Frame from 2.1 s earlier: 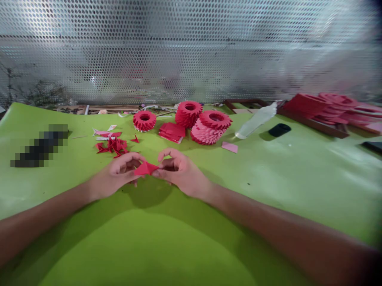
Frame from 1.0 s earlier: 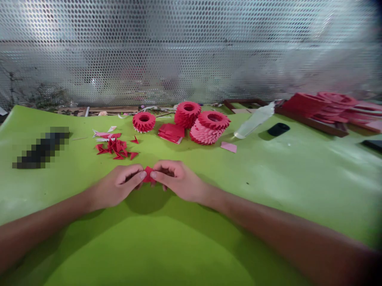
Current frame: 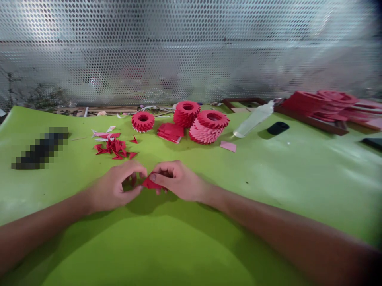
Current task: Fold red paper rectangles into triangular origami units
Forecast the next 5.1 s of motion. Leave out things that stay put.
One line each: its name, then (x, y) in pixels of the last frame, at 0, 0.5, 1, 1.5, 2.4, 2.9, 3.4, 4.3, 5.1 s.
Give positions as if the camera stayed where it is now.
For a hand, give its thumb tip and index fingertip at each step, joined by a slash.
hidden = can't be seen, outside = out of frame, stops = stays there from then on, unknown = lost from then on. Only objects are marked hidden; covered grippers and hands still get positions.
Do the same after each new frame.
red paper folded into a triangle: (151, 184) (149, 172) (145, 173) (145, 173) (147, 171) (148, 178) stops
left hand: (140, 185)/(143, 183) (144, 179)/(140, 182) (142, 175)/(138, 185) (142, 174)/(137, 185) (143, 174)/(145, 179) (142, 181)/(149, 186) (137, 174)/(149, 164) (146, 181)/(136, 188) (146, 181)/(137, 191)
right hand: (147, 177)/(151, 185) (149, 178)/(151, 188) (148, 178)/(151, 189) (151, 167)/(151, 182) (150, 170)/(154, 183) (149, 173)/(153, 183) (155, 170)/(159, 182) (149, 174)/(156, 188) (151, 180)/(162, 189)

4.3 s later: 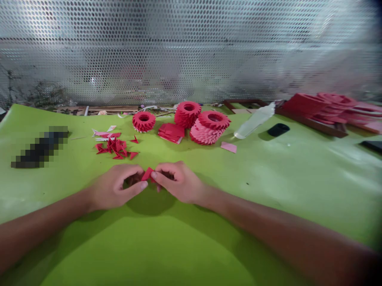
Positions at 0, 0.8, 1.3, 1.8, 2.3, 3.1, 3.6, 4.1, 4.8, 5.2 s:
left hand: (147, 181)/(137, 187) (147, 181)/(138, 191) (148, 183)/(144, 190) (148, 182)/(145, 184) (147, 178)/(144, 178) (148, 177)/(138, 191) (145, 170)/(137, 186) (146, 173)/(139, 186) (146, 175)/(140, 188) (146, 176)/(143, 186)
right hand: (150, 174)/(157, 188) (152, 180)/(163, 189) (147, 182)/(153, 190) (148, 179)/(153, 189) (147, 185)/(156, 191) (147, 183)/(151, 192) (151, 181)/(146, 183) (149, 182)/(147, 180) (149, 171)/(152, 165) (150, 178)/(147, 173)

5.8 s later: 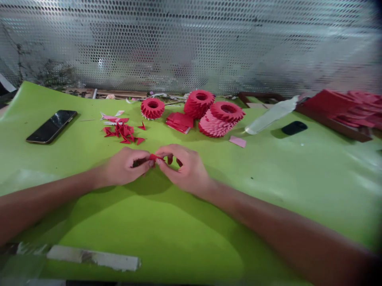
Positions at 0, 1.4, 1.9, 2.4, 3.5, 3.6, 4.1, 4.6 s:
red paper folded into a triangle: (153, 158) (153, 156) (153, 157) (152, 160) (153, 164) (155, 168) (156, 160) hidden
left hand: (152, 163)/(145, 172) (152, 158)/(145, 171) (151, 161)/(142, 172) (152, 165)/(144, 174) (154, 166)/(145, 177) (154, 169)/(146, 178) (154, 163)/(144, 174) (144, 147)/(128, 160)
right hand: (158, 160)/(154, 157) (154, 159)/(156, 161) (157, 158)/(161, 157) (154, 165)/(151, 158) (154, 164)/(162, 175) (154, 164)/(161, 174) (154, 162)/(159, 174) (184, 132)/(183, 133)

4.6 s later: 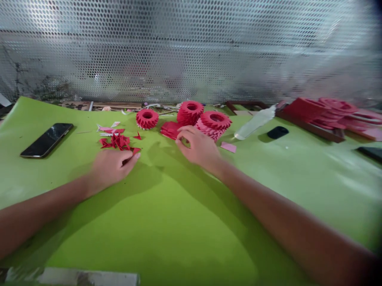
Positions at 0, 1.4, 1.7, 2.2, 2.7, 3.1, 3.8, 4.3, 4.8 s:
red paper rectangle: (171, 128) (154, 171) (155, 171) (152, 166) (150, 170) (150, 170) (152, 168) stops
left hand: (140, 156)/(125, 170) (145, 176)/(147, 173) (145, 169)/(144, 167) (145, 164)/(144, 165) (148, 166)/(150, 167) (147, 165)/(150, 167) (151, 172)/(153, 165) (151, 171)/(152, 163) (150, 169)/(149, 160)
right hand: (178, 140)/(177, 141) (155, 164)/(155, 161) (157, 167)/(153, 166) (153, 171)/(151, 167) (153, 168)/(150, 168) (154, 166)/(150, 169) (152, 175)/(157, 180) (151, 174)/(155, 177) (151, 172)/(155, 176)

